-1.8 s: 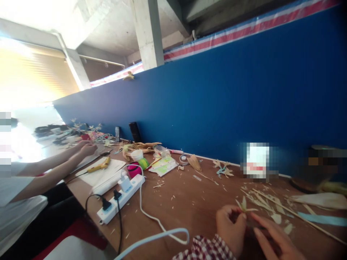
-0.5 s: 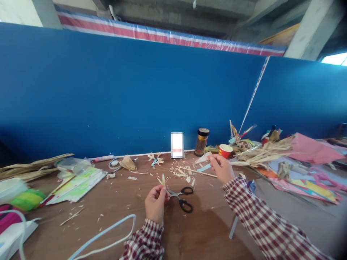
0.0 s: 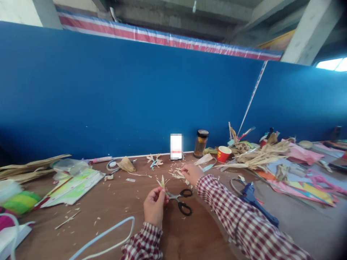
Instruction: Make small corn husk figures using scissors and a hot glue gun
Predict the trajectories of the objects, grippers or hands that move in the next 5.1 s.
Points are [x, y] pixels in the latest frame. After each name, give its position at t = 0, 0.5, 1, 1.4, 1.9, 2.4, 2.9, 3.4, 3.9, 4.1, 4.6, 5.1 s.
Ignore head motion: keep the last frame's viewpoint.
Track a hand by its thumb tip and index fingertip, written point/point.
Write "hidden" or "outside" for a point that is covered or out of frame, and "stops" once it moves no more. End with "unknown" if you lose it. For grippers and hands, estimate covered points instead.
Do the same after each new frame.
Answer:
pale corn husk flower: [163, 184] [163, 184] [164, 185] [166, 186] [171, 188] [173, 189] [173, 188] [173, 189] [173, 188] stops
left hand: [165, 188]/[164, 189] [166, 188]/[165, 188] [166, 189]/[165, 188] [168, 189]/[167, 189] [173, 192]/[172, 190] [176, 193]/[174, 190] [176, 193]/[174, 191] [175, 193]/[174, 191] [174, 193]/[173, 192] [174, 193]/[173, 192] [174, 193]/[173, 193] [172, 193]/[170, 191]
right hand: [183, 171]/[183, 173] [182, 172]/[182, 172] [185, 168]/[186, 170] [181, 179]/[181, 177] [176, 188]/[173, 189] [176, 187]/[175, 188] [177, 186]/[176, 187] [177, 187]/[175, 187] [177, 187]/[175, 188] [177, 187]/[175, 188] [177, 188]/[175, 188] [176, 195]/[169, 192]

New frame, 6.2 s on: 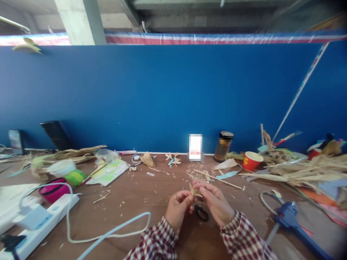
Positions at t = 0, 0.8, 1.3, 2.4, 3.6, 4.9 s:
pale corn husk flower: [193, 192] [194, 199] [192, 197] [189, 189] [188, 187] [192, 192]
left hand: [194, 195]/[194, 197] [196, 197]/[196, 201] [194, 197]/[195, 197] [189, 194]/[188, 191] [189, 193]/[187, 191] [194, 197]/[193, 195]
right hand: [201, 188]/[195, 189] [195, 196]/[193, 190] [193, 194]/[190, 190] [192, 197]/[193, 181] [193, 193]/[191, 191] [200, 191]/[196, 192]

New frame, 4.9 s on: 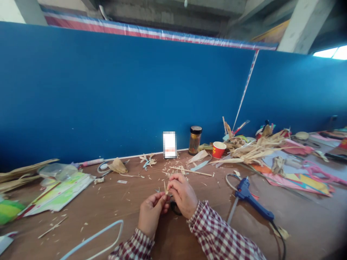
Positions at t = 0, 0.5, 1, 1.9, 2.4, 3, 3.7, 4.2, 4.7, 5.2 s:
left hand: [168, 196]/[167, 193] [168, 196]/[168, 194] [168, 196]/[168, 194] [168, 196]/[169, 195] [167, 196]/[167, 195] [160, 193]/[160, 189] [163, 193]/[162, 191] [167, 196]/[168, 194] stops
right hand: [173, 188]/[169, 191] [172, 189]/[168, 191] [172, 189]/[168, 191] [169, 194]/[165, 190] [170, 193]/[167, 194] [166, 198]/[160, 196] [174, 185]/[170, 183] [168, 192]/[169, 189] [168, 192]/[166, 190] [165, 198]/[165, 188]

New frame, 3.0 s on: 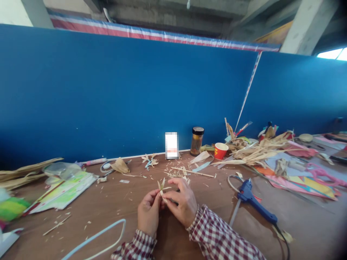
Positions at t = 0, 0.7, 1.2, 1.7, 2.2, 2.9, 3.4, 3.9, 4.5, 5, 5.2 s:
pale corn husk flower: [162, 190] [163, 188] [166, 194] [169, 195] [168, 196] [167, 195] [162, 189] [156, 188] [141, 211] [149, 213] [152, 214]
corn husk figure with light blue ribbon: [150, 161] [150, 161] [150, 161] [150, 161] [150, 161] [150, 161] [150, 161] [150, 161] [150, 161] [149, 155] [147, 150]
left hand: [163, 193]/[162, 190] [165, 193]/[164, 192] [169, 196]/[170, 195] [172, 197]/[173, 198] [169, 196]/[171, 197] [168, 196]/[169, 194] [165, 193]/[164, 190] [158, 194]/[157, 192] [141, 214]/[145, 213] [145, 216]/[152, 217] unknown
right hand: [168, 199]/[163, 196] [176, 185]/[172, 183] [170, 192]/[171, 189] [171, 192]/[169, 190] [167, 198]/[167, 189] [166, 198]/[165, 189] [167, 194]/[167, 183] [173, 174]/[169, 176] [144, 171]/[144, 173] [140, 168]/[141, 171] [139, 166]/[140, 168]

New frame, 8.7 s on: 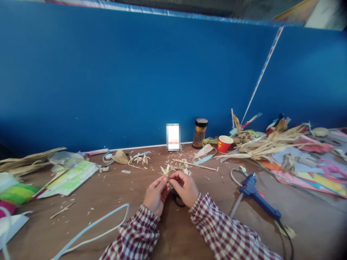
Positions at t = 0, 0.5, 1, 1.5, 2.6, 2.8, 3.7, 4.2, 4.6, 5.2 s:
pale corn husk flower: [166, 173] [168, 173] [168, 173] [167, 173] [168, 173] [169, 174] [171, 175] [174, 176] stops
left hand: [168, 179]/[167, 177] [169, 178]/[167, 177] [170, 179]/[169, 178] [169, 179]/[168, 178] [169, 178]/[168, 179] [171, 179]/[169, 178] [172, 180]/[170, 180] [173, 183]/[171, 179] [173, 182]/[170, 177] [174, 181]/[174, 182]

